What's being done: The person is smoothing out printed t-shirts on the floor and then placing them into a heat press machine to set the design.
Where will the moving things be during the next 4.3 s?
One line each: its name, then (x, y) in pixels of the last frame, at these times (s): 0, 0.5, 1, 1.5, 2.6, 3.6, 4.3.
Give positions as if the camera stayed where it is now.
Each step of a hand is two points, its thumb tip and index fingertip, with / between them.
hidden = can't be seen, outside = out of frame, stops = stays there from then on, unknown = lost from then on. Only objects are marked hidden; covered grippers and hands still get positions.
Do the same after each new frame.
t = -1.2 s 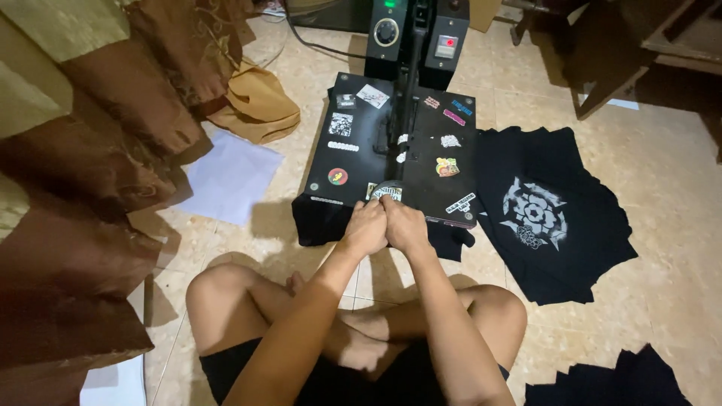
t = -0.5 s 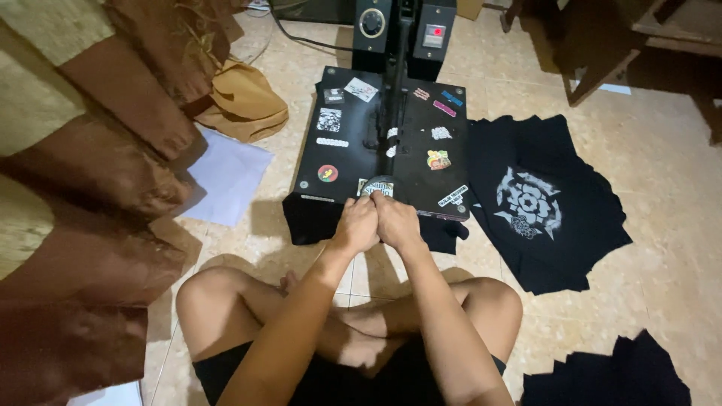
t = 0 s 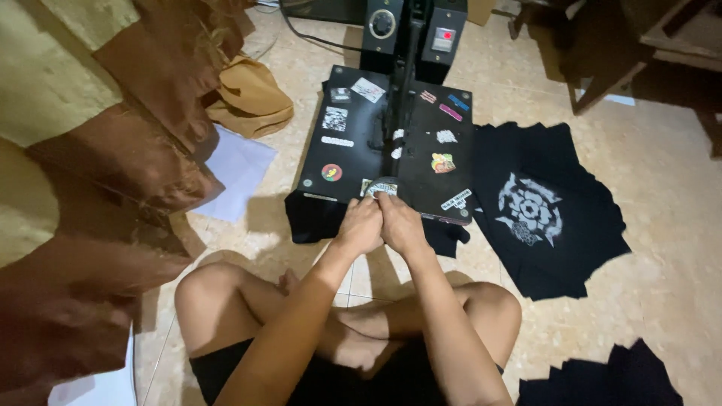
black t-shirt fabric piece: (329, 222) (329, 222) (407, 235) (409, 233) (392, 232) (342, 226) (348, 226)
left hand: (380, 234)/(382, 218) (395, 231)/(388, 217) (396, 230)/(390, 215) (396, 230)/(390, 217) (395, 229)/(390, 216) (397, 229)/(392, 215) (405, 233)/(396, 210)
right hand: (381, 214)/(376, 198) (505, 226)/(501, 224) (423, 242)/(425, 238) (444, 229)/(439, 230) (447, 232)/(447, 232) (415, 232)/(426, 236) (407, 233)/(409, 227)

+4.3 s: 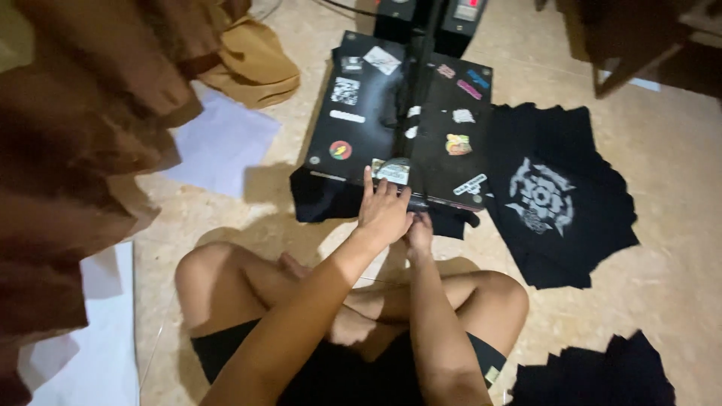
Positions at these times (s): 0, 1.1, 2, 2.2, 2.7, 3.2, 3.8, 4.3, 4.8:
black t-shirt fabric piece: (350, 202) (319, 195) (319, 195) (319, 195) (319, 195) (319, 195) (348, 200) (353, 197) (355, 200)
left hand: (414, 214)/(405, 189) (359, 189)/(362, 183) (365, 188)/(366, 185) (367, 185)/(368, 181) (391, 180)/(400, 177) (400, 202)/(407, 180) (411, 212)/(403, 201) (414, 209)/(407, 205) (412, 207)/(409, 203)
right hand: (412, 213)/(414, 207) (378, 200)/(385, 193) (371, 198)/(384, 193) (374, 195)/(383, 193) (386, 202)/(394, 183) (403, 210)/(407, 186) (404, 219)/(401, 212) (388, 206)/(384, 202) (397, 203)/(397, 198)

